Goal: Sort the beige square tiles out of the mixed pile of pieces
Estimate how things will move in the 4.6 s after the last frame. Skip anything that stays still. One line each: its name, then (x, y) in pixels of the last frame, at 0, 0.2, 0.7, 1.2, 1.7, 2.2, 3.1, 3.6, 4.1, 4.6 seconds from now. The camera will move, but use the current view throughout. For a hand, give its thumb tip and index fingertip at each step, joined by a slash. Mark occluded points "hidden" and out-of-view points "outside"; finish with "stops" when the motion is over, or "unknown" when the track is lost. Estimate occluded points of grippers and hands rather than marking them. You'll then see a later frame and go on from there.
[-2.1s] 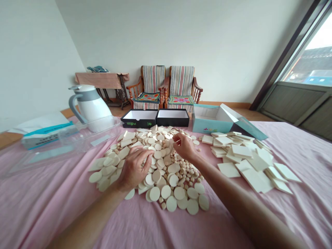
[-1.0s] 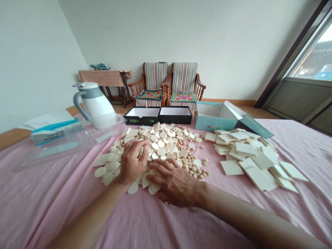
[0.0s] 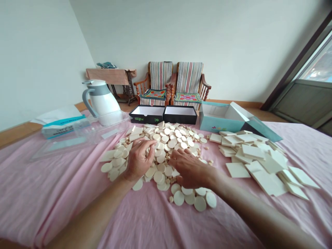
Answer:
beige square tile: hidden hidden (176, 149) (239, 136) hidden hidden hidden hidden hidden hidden
left hand: (153, 146)/(157, 143) (153, 146)/(157, 143) (153, 146)/(157, 144) (154, 147)/(158, 144) (153, 147)/(157, 139) (156, 149)/(160, 143) (145, 128)/(137, 127) (159, 124)/(159, 129) (133, 144)/(134, 129) (115, 182)/(119, 147)
right hand: (177, 177)/(172, 168) (175, 177)/(172, 168) (178, 157)/(173, 147) (233, 137)/(235, 127) (188, 152)/(185, 146) (189, 154)/(185, 148) (189, 154)/(185, 148) (188, 154)/(184, 148) (187, 155)/(185, 148) (178, 152)/(175, 144)

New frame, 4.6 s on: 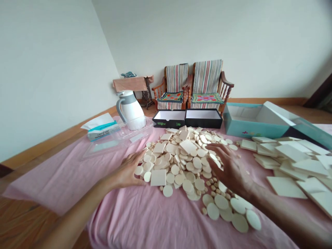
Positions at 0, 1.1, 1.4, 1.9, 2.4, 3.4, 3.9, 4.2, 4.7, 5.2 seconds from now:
mixed pile of beige discs, beads and tiles: (188, 167) (190, 165) (194, 167) (193, 166) (192, 165) stops
left hand: (146, 183)/(147, 150) (161, 159)/(165, 148) (179, 151)/(184, 141) (154, 171)/(162, 153) (149, 171)/(158, 157) (162, 156)/(170, 141) (192, 146)/(194, 128) (175, 130)/(174, 128) (196, 130)/(193, 131) (164, 170)/(169, 147)
right hand: (209, 160)/(204, 150) (164, 163)/(163, 149) (185, 150)/(184, 143) (205, 143)/(205, 134) (202, 158)/(198, 151) (212, 163)/(208, 159) (212, 162)/(208, 160) (213, 161)/(208, 159) (215, 160)/(210, 159) (205, 174)/(198, 160)

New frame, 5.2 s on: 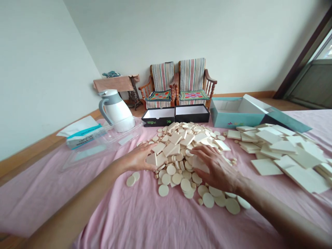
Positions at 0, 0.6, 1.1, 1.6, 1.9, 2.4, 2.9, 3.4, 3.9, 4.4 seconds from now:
left hand: (159, 169)/(161, 145) (178, 154)/(175, 130) (178, 196)/(177, 154) (181, 194)/(177, 155) (180, 189)/(173, 153) (163, 157)/(156, 142) (162, 145)/(160, 137) (177, 167)/(177, 148) (165, 191)/(176, 174) (162, 156)/(167, 150)
right hand: (199, 167)/(190, 155) (209, 146)/(208, 136) (227, 197)/(228, 170) (202, 187)/(202, 157) (189, 177)/(189, 152) (173, 168)/(171, 148) (163, 156)/(158, 141) (227, 183)/(220, 160) (212, 188)/(202, 166) (183, 159)/(174, 146)

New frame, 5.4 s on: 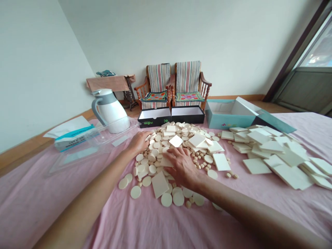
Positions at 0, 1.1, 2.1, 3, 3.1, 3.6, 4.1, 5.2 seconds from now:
left hand: (149, 139)/(153, 134) (162, 153)/(169, 141) (149, 153)/(152, 145) (149, 153)/(152, 149) (150, 154)/(152, 149) stops
right hand: (166, 169)/(162, 156) (229, 136)/(226, 136) (218, 131)/(214, 131) (213, 140)/(209, 136) (214, 140)/(208, 133) (209, 143)/(206, 139) (176, 142)/(175, 135) (202, 145)/(198, 144)

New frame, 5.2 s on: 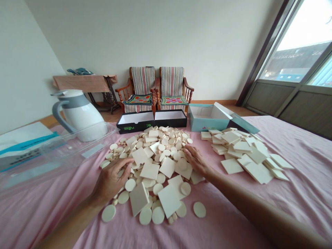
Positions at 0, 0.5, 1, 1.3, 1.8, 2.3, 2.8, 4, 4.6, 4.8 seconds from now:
beige square tile: hidden (182, 155) (185, 156) (220, 134) hidden hidden hidden hidden hidden hidden
beige square tile: hidden (190, 173) (190, 173) (190, 173) (190, 173) (190, 173) (190, 173) (218, 141) hidden hidden
beige square tile: hidden (176, 171) (176, 171) (176, 171) (176, 171) (176, 171) (176, 171) (176, 171) (178, 166) (209, 141)
small cluster of wooden beads: hidden (211, 179) (211, 179) (211, 179) (211, 179) (205, 171) hidden hidden hidden hidden
right hand: (186, 151)/(182, 149) (184, 147)/(181, 144) (183, 161)/(182, 149) (216, 138)/(220, 127) (211, 173)/(209, 166) (206, 174)/(204, 174) (191, 173)/(187, 164) (210, 138)/(209, 137) (184, 165)/(182, 165) (211, 137)/(210, 138)

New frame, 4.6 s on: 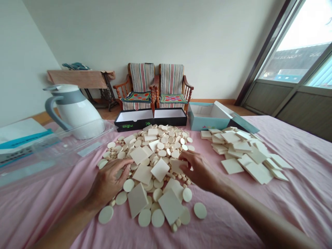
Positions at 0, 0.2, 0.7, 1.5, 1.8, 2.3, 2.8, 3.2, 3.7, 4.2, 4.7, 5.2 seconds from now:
beige square tile: (178, 166) (209, 140) (220, 139) hidden hidden hidden hidden hidden hidden hidden hidden hidden
beige square tile: (160, 169) (160, 169) (160, 169) (166, 165) (215, 134) hidden hidden hidden hidden hidden hidden hidden
beige square tile: (143, 174) (143, 174) (143, 174) (143, 174) (143, 174) (143, 174) (143, 174) (143, 174) (143, 174) (143, 174) (139, 176) (172, 149)
right hand: (184, 165)/(181, 165) (211, 136)/(210, 138) (215, 135)/(213, 136) (164, 171)/(162, 154) (211, 134)/(216, 124) (218, 133)/(220, 129) (208, 146)/(206, 137) (208, 140)/(209, 132) (198, 143)/(199, 136) (179, 153)/(177, 148) (147, 183)/(130, 175) (175, 157)/(168, 143)

